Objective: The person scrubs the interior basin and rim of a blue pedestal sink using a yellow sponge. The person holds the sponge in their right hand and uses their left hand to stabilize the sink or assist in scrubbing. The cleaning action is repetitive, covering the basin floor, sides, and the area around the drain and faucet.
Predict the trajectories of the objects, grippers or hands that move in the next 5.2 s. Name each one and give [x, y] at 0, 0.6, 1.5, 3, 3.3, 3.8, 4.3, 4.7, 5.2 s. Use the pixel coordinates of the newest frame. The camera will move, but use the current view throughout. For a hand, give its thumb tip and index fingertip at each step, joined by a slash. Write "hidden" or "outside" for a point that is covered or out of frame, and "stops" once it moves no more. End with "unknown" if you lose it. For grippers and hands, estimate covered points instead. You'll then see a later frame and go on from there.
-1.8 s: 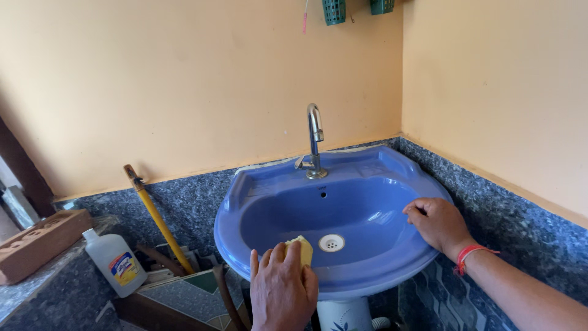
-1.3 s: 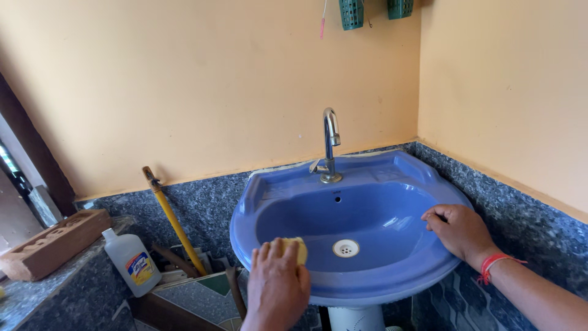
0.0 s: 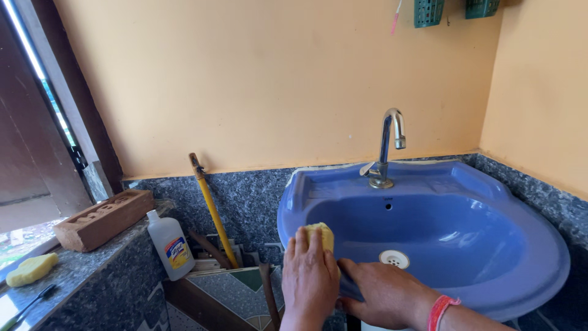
yellow sponge: [319, 238] [326, 237] [325, 235] [343, 271] [353, 271] [367, 206] [366, 185] [419, 192] [408, 187]
left hand: [324, 250]/[311, 226] [331, 244]/[323, 237] [336, 244]/[321, 226] [308, 223]/[309, 218] [325, 220]/[321, 224] [341, 202]/[330, 197] [345, 181]/[329, 174] [357, 184]/[342, 174] [389, 217]/[385, 212]
right hand: [342, 301]/[341, 267] [348, 304]/[345, 270] [344, 302]/[346, 277] [344, 287]/[348, 260] [355, 281]/[350, 270] [369, 217]/[367, 208] [367, 210]/[362, 188] [425, 199]/[427, 198] [405, 204]/[402, 187]

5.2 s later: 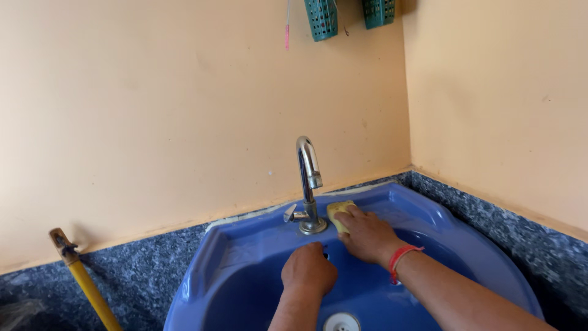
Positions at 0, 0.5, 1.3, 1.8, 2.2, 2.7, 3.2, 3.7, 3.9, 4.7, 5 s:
yellow sponge: [342, 214] [329, 221] [364, 211] [352, 215] [353, 211] [329, 217] [332, 215] [369, 201] [343, 211] [332, 215] [370, 201]
left hand: [324, 261]/[320, 254] [319, 258]/[319, 250] [323, 262]/[324, 254] [324, 267]/[325, 260] [324, 267]/[325, 260] [324, 269]/[325, 264] [323, 270]/[324, 264] [318, 253]/[315, 237] [317, 251]/[309, 232] [315, 262]/[305, 243] [313, 261]/[305, 242]
right hand: [342, 236]/[337, 215] [351, 226]/[336, 211] [349, 229]/[344, 202] [337, 236]/[338, 217] [342, 233]/[341, 215] [333, 238]/[325, 230] [342, 237]/[336, 228] [366, 220]/[364, 216] [345, 233]/[338, 226] [345, 232]/[338, 227] [369, 227]/[363, 221]

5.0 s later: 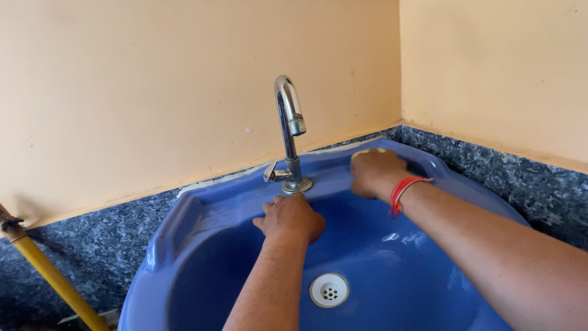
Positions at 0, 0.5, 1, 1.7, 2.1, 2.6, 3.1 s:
yellow sponge: [367, 156] [325, 179] [345, 169] [323, 175] [321, 174] [337, 168] [372, 156]
right hand: [365, 184]/[359, 179] [330, 200]/[311, 181] [347, 185]/[337, 169] [336, 191]/[322, 182] [331, 194]/[317, 185] [347, 187]/[335, 178] [365, 179]/[360, 175]

